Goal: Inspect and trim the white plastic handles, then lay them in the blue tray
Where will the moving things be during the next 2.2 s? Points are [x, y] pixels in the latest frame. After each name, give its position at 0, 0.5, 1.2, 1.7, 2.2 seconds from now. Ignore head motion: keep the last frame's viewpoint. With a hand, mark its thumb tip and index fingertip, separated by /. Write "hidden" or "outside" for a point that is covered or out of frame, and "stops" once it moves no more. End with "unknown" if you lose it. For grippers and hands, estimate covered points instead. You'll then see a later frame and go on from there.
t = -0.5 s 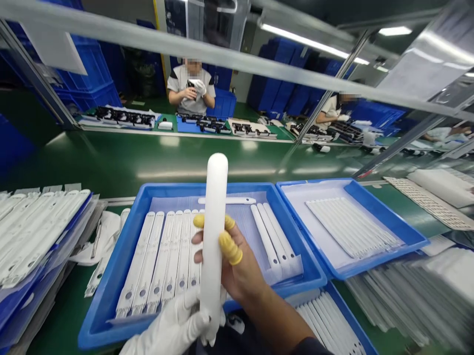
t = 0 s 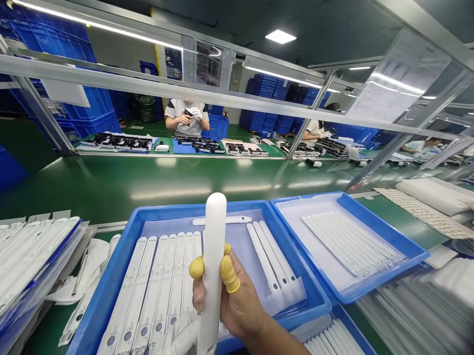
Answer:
white plastic handle: [212, 281] [196, 300] [189, 313] [183, 323] [188, 321]
right hand: [225, 250]/[205, 253] [192, 288]/[178, 272] [195, 290]/[175, 285] [196, 283]/[169, 288] [198, 266]/[172, 289]

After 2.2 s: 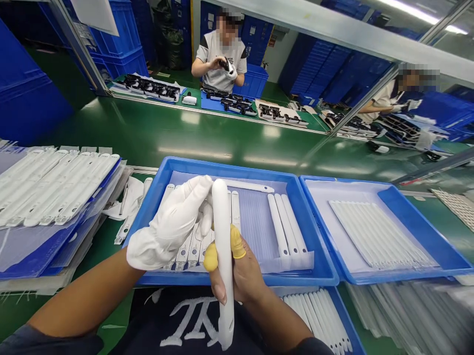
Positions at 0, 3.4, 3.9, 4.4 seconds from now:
white plastic handle: [224, 262] [251, 207] stops
white plastic handle: [278, 225] [262, 286] [256, 284] [232, 240]
right hand: [236, 221]/[206, 234] [245, 207]/[233, 241] [243, 199]/[234, 235] [242, 195]/[202, 203]

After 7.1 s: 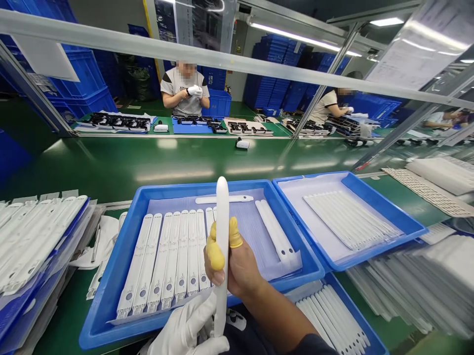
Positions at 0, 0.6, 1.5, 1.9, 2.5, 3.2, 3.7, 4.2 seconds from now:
white plastic handle: [221, 258] [241, 241] [230, 245] stops
white plastic handle: [270, 229] [270, 229] [271, 215] [218, 235] [217, 255] [211, 226] [217, 225] [231, 262]
left hand: [218, 342]/[218, 295] [235, 271]/[239, 250] [226, 281]/[226, 249] unknown
right hand: [234, 210]/[208, 245] [225, 219]/[227, 218] [264, 207]/[263, 200] [220, 229]/[210, 220] [223, 227]/[200, 218] [221, 187]/[214, 178] [226, 203]/[208, 208] [223, 212]/[227, 257]

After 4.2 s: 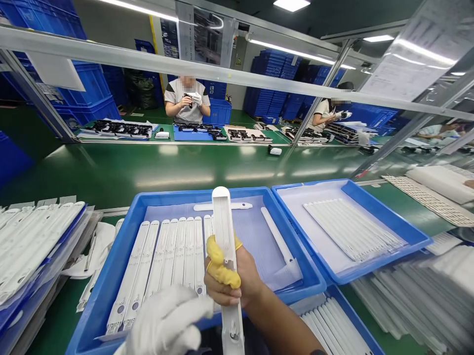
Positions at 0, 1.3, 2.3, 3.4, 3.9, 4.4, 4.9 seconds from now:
white plastic handle: [227, 271] [236, 255] stops
white plastic handle: [276, 235] [276, 235] [223, 263] [223, 232] [224, 234] [233, 247] [233, 250]
left hand: [197, 328]/[214, 290] [243, 276]/[246, 257] unknown
right hand: [220, 219]/[223, 266] [240, 231]/[242, 226] [231, 222]/[206, 238] [228, 186]/[223, 182] [234, 202]/[216, 206] [244, 206]/[227, 233] [237, 221]/[218, 248]

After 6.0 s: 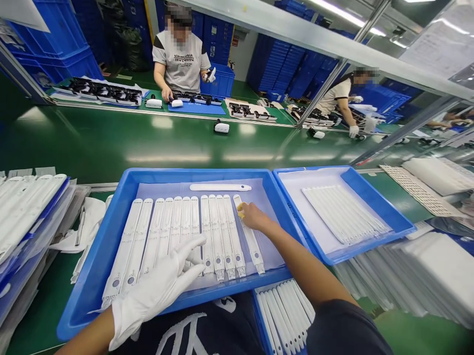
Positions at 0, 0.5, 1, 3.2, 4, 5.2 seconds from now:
white plastic handle: [221, 187] [223, 183] [230, 215] [216, 224] [263, 227] [259, 229]
left hand: [201, 263]/[204, 239] [206, 265]/[210, 243] [225, 282]/[228, 276] [207, 257]/[213, 246] [217, 275]/[219, 250] [195, 283]/[211, 288]
right hand: [237, 213]/[240, 208] [220, 190]/[221, 182] [234, 199]/[199, 204] [242, 201]/[202, 220] [247, 209]/[249, 205] [318, 221]/[324, 219]

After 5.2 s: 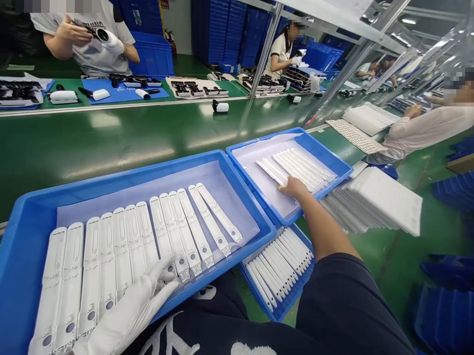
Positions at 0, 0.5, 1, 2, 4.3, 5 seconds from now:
bunch of white plastic handles: [276, 176] [252, 164] [221, 198] [223, 207] stops
white plastic handle: hidden hidden hidden hidden [267, 153] [266, 165]
left hand: [145, 297]/[178, 287] [227, 234]/[230, 215] [219, 228]/[221, 219] [228, 220]/[226, 209] [129, 227]/[133, 224] [191, 215]/[192, 210]
right hand: [278, 185]/[284, 181] [254, 185]/[262, 177] [226, 209]/[232, 199] [229, 202]/[231, 198] [255, 154]/[255, 157] [261, 160]/[254, 165]

